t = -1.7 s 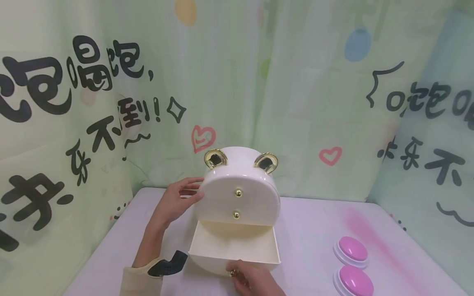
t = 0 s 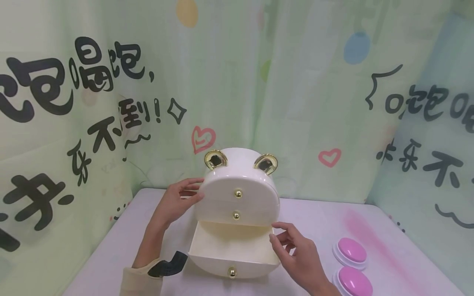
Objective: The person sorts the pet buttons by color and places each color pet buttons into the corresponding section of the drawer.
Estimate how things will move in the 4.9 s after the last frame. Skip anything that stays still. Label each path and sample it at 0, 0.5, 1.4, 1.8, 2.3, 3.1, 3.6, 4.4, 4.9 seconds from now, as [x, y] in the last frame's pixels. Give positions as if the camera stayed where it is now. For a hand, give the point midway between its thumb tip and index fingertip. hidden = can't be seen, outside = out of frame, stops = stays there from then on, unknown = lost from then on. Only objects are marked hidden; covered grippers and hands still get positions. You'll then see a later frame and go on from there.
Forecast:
pink pet button with white base: [350, 253] [350, 253] [350, 253] [350, 253] [350, 253] [350, 251] [350, 250] [339, 242] [323, 239]
right hand: [277, 231] [301, 221] [338, 228] [351, 232] [351, 235] [347, 241] [349, 240] [340, 231] [324, 229]

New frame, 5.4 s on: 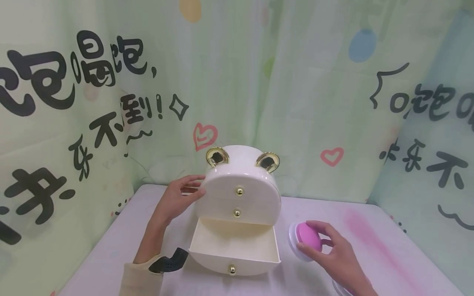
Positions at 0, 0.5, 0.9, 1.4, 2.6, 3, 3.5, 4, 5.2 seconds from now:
pink pet button with white base: [306, 240] [289, 241] [278, 240] [267, 242] [226, 244] stops
pink pet button with white base: [343, 287] [343, 287] [343, 287] [343, 287] [343, 287] [343, 287] [343, 287] hidden [346, 278]
right hand: [306, 231] [290, 233] [278, 235] [269, 238] [273, 238] [283, 238] [301, 243] [316, 249] [338, 266]

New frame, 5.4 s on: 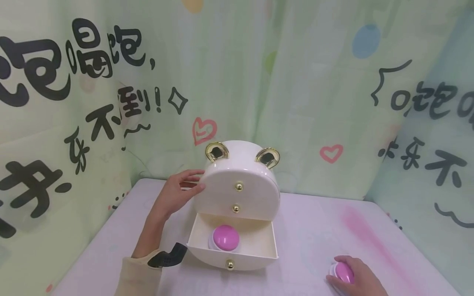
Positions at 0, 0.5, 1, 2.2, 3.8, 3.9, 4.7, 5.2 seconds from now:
pink pet button with white base: [342, 275] [342, 275] [344, 273] [330, 263] [283, 239] [280, 238] [257, 235] [239, 241]
right hand: [333, 265] [333, 265] [334, 259] [320, 249] [275, 229] [272, 229] [251, 232] [248, 238]

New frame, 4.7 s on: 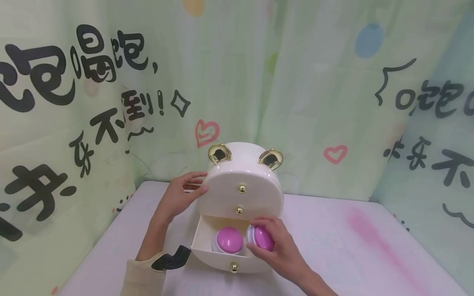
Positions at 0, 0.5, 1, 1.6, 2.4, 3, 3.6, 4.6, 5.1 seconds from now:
pink pet button with white base: [261, 238] [243, 242] [244, 242] [244, 243] [243, 235] stops
right hand: [255, 234] [252, 240] [248, 235] [252, 236] [243, 261] [233, 286] [232, 285] [236, 261] [235, 256]

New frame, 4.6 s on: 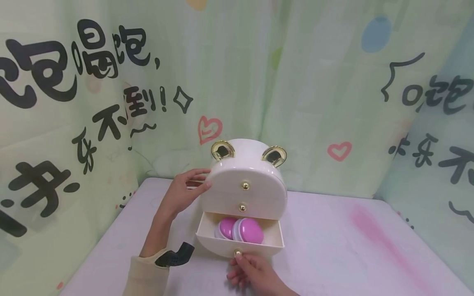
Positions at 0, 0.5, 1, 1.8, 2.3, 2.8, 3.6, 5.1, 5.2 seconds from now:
right hand: [239, 258] [238, 253] [240, 254] [248, 248] [259, 227] [259, 228] [254, 225] [261, 226] [260, 229]

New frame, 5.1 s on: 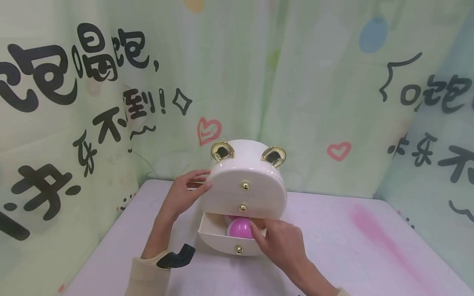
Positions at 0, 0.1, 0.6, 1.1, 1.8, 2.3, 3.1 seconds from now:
cream drawer with gold knob: [240, 235] [240, 235] [239, 235] [240, 235] [241, 231] [241, 223] [241, 223]
right hand: [261, 227] [260, 229] [252, 252] [245, 253] [248, 244] [248, 230] [249, 234]

